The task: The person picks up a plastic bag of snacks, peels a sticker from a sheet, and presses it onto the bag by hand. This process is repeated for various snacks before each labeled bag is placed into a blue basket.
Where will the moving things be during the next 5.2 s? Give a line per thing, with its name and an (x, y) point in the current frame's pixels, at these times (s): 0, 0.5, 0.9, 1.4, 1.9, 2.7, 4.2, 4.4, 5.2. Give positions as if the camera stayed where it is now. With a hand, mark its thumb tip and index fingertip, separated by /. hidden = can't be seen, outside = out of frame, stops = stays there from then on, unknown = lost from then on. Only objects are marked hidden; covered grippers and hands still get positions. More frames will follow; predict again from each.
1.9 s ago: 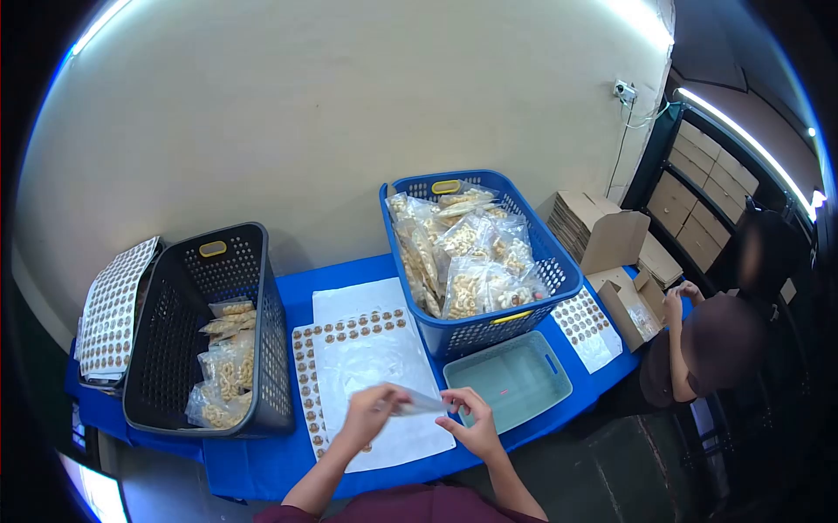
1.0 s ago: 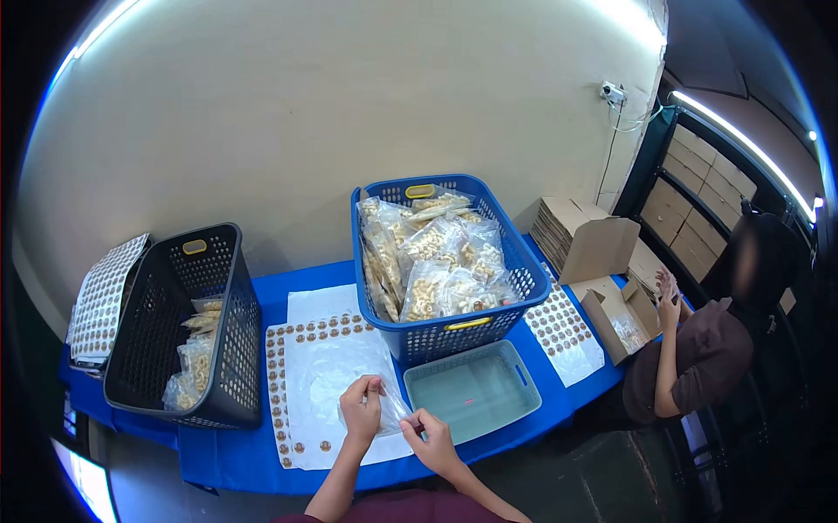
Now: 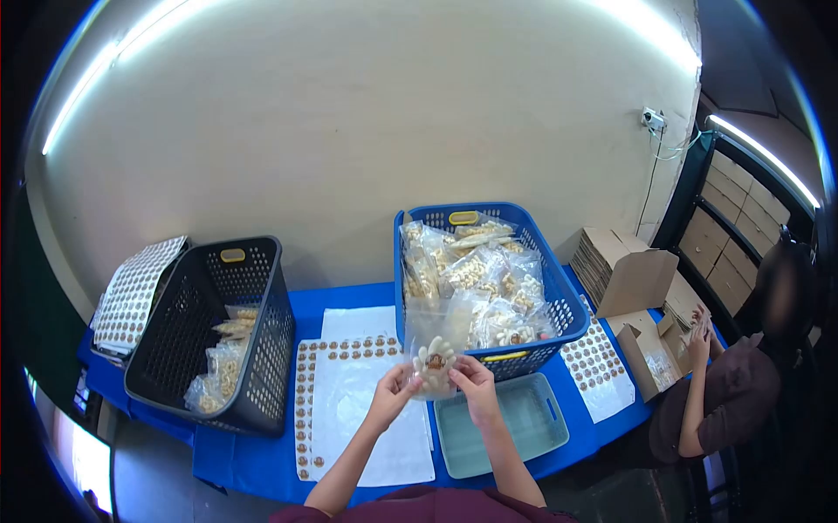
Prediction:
clear bag of white snacks: (435, 356) (413, 388) (398, 402) (437, 398) (451, 442) (408, 434) hidden hidden hidden
left hand: (420, 378)/(421, 370) (404, 385)/(399, 369) (423, 425)/(416, 409) (429, 414)/(436, 399) (447, 417)/(448, 423) (384, 378)/(395, 397) (243, 441)/(242, 427) (193, 415)/(195, 408) (260, 339)/(264, 335)
right hand: (451, 373)/(449, 359) (447, 402)/(428, 380) (420, 421)/(411, 397) (444, 399)/(457, 376) (470, 435)/(477, 430) (454, 457)/(441, 459) (475, 363)/(472, 365) (435, 399)/(432, 403) outside/(397, 477)

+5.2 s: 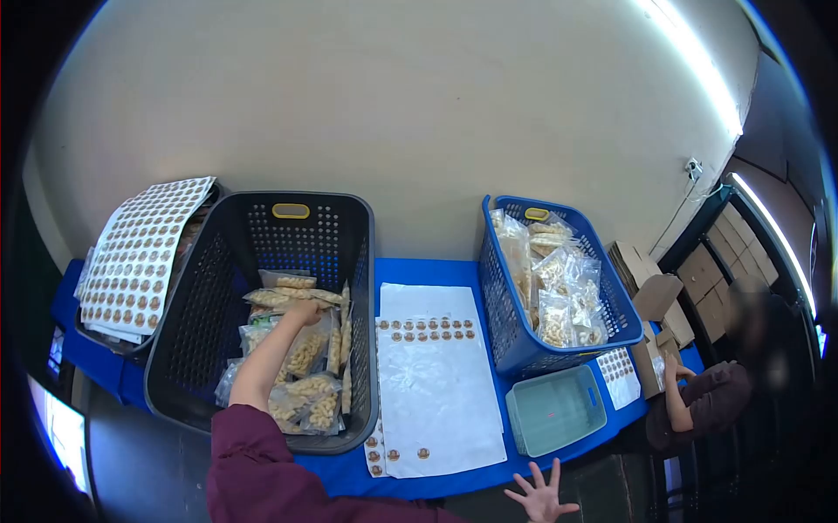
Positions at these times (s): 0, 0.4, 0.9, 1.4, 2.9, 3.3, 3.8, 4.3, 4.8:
clear bag of orange snack sticks: hidden hidden hidden hidden (321, 289) (469, 396) (460, 411) (299, 398) (302, 388)
left hand: (320, 317)/(321, 311) (308, 321)/(297, 309) (293, 319)/(281, 308) (273, 309)/(267, 305) (315, 275)/(305, 271) (423, 413)/(412, 401) (454, 432)/(449, 419) (315, 409)/(305, 408) (323, 399)/(309, 402)
right hand: (580, 504)/(555, 460) (564, 488)/(543, 458) (551, 479)/(535, 462) (578, 483)/(570, 471) (532, 447)/(524, 442) (460, 445)/(446, 430) (469, 440)/(459, 435) (440, 387)/(464, 341) (393, 351)/(401, 333)

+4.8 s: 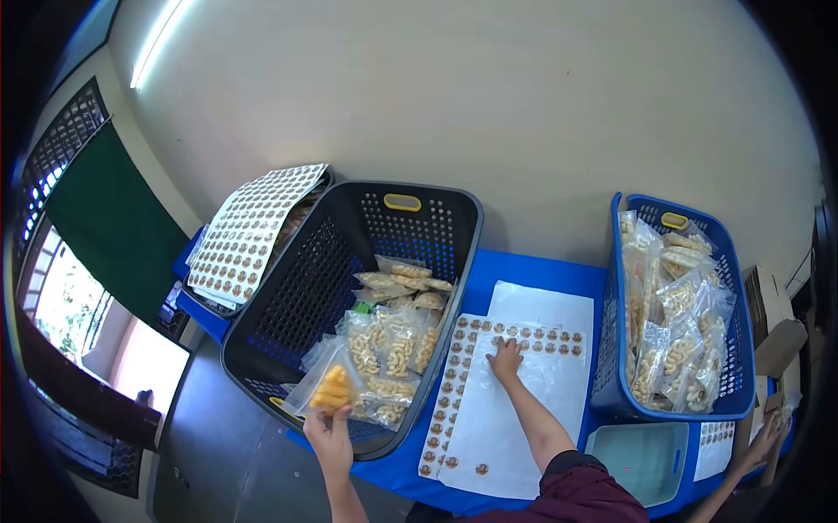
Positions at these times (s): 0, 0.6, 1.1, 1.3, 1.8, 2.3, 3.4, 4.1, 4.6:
clear bag of orange snack sticks: (330, 386) (350, 382) (370, 393) (374, 396) (358, 397) (535, 446) (607, 480) (624, 489) (630, 483)
round brown sticker: hidden hidden hidden (508, 344) (514, 367) (604, 491) (615, 491) (625, 504) (624, 493)
left hand: (344, 402)/(336, 400) (361, 405)/(345, 410) (376, 418)/(359, 412) (374, 421)/(359, 417) (371, 423)/(359, 410) (528, 471)/(534, 440) (600, 490)/(599, 474) (616, 509)/(616, 488) (623, 485)/(616, 479)
right hand: (488, 357)/(502, 339) (488, 356)/(501, 337) (488, 357)/(496, 346) (489, 359)/(492, 350) (522, 368)/(519, 366) (610, 496)/(615, 487) (618, 491)/(635, 472) (638, 488)/(632, 475) (639, 491)/(639, 470)

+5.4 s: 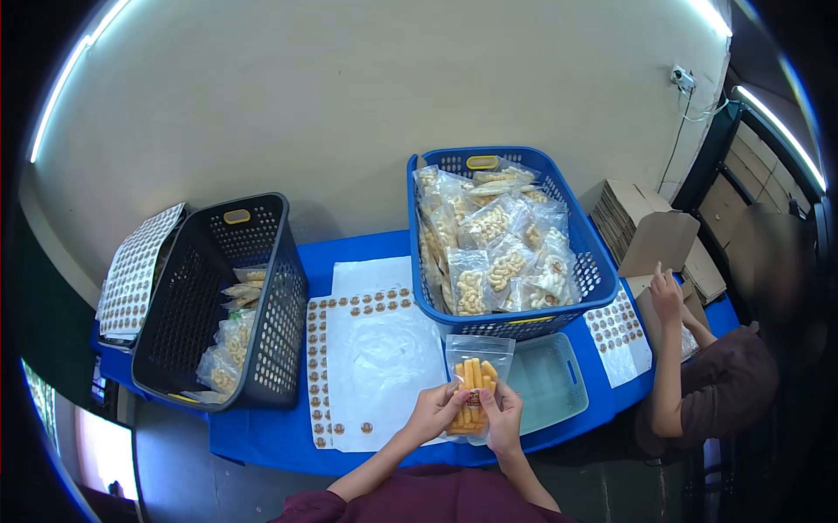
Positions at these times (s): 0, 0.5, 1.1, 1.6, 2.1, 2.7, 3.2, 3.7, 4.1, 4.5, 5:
clear bag of orange snack sticks: (474, 387) (463, 380) (420, 387) (422, 381) (447, 381) (447, 389) (392, 400) (359, 413) (361, 437) (330, 420) (285, 414)
round brown sticker: (473, 397) (465, 390) (421, 392) (425, 386) (450, 389) (453, 397) (393, 406) (357, 420) hidden hidden hidden
left hand: (467, 392)/(467, 395) (465, 397)/(460, 385) (417, 393)/(418, 386) (417, 387)/(419, 379) (442, 389)/(444, 380) (450, 410)/(443, 389) (384, 400)/(384, 400) (339, 379)/(351, 384) (363, 431)/(363, 427) (334, 410)/(338, 414) (276, 389)/(287, 398)
right hand: (482, 389)/(482, 371) (470, 377)/(465, 366) (425, 391)/(426, 381) (425, 391)/(428, 372) (457, 391)/(455, 377) (455, 381)/(455, 377) (387, 411)/(399, 383) (369, 420)/(377, 398) (360, 435)/(371, 432) (327, 426)/(339, 431) (287, 433)/(293, 429)

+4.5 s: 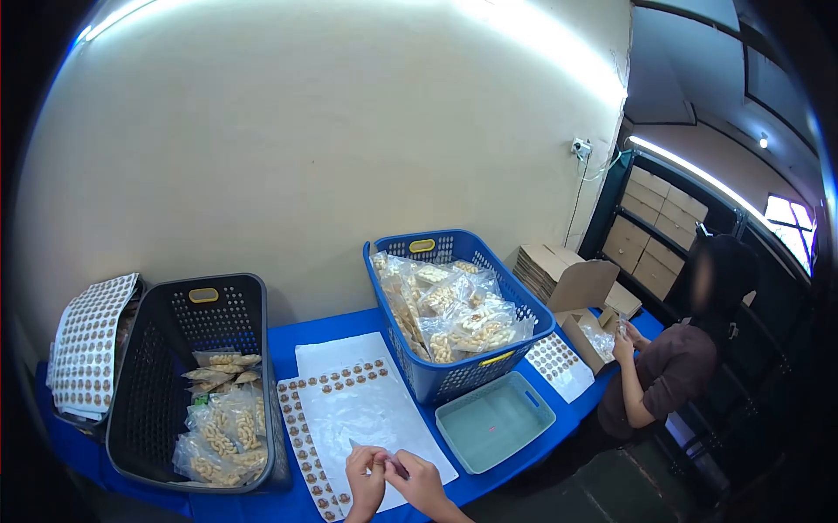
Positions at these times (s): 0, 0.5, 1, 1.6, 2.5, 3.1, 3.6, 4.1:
clear bag of orange snack sticks: (384, 463) (348, 463) (355, 448) (396, 449) (420, 437) (417, 439) (355, 422) (443, 441)
left hand: (384, 453)/(385, 458) (331, 445)/(339, 454) (335, 422)/(340, 432) (407, 471)/(408, 459) (440, 406)/(443, 413) (452, 399)/(457, 413) (363, 401)/(371, 399) (470, 383)/(478, 395)
right hand: (386, 466)/(397, 469) (352, 484)/(356, 478) (357, 469)/(362, 466) (407, 459)/(402, 466) (470, 430)/(475, 428) (490, 434)/(484, 433) (499, 445)/(494, 449) (520, 422)/(499, 428)

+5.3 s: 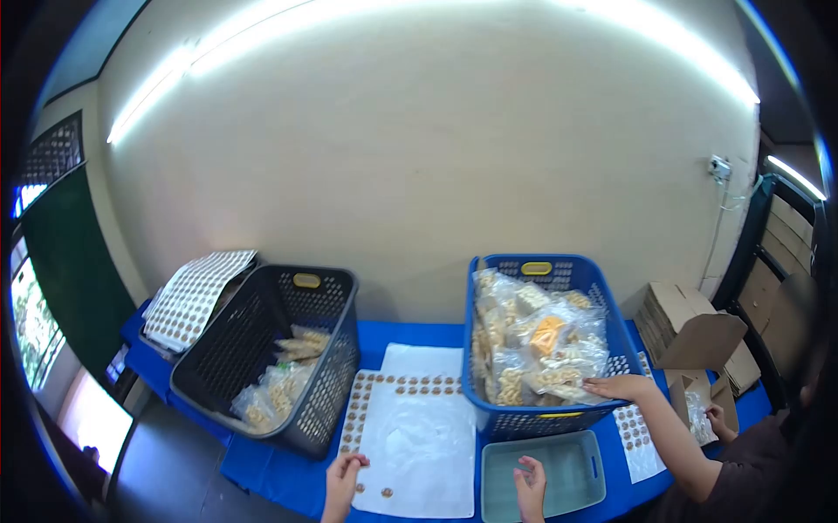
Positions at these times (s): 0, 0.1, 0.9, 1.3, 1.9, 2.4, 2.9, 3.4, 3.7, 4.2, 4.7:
clear bag of multicolored candies: hidden hidden hidden hidden (280, 417) (280, 417) (297, 420) (302, 432) (283, 413) (326, 432) (338, 455)
clear bag of pale curved snacks: hidden hidden (291, 387) (291, 387) (298, 370) (313, 349) stops
left hand: (357, 462)/(364, 461) (319, 445)/(326, 444) (217, 323)/(221, 323) (276, 420)/(277, 412) (275, 379)/(274, 371) (280, 395)/(284, 380) (305, 440)/(315, 428) (307, 439)/(305, 433) (289, 417)/(288, 413) (291, 433)/(302, 425) (337, 461)/(348, 460)
right hand: (517, 472)/(524, 459) (502, 469)/(504, 459) (410, 458)/(407, 453) (402, 467)/(403, 462) (385, 468)/(387, 464) (362, 462)/(368, 454) (375, 483)/(381, 478) (342, 467)/(346, 460) (355, 475)/(361, 469) (361, 470)/(360, 466) (349, 469)/(354, 473)

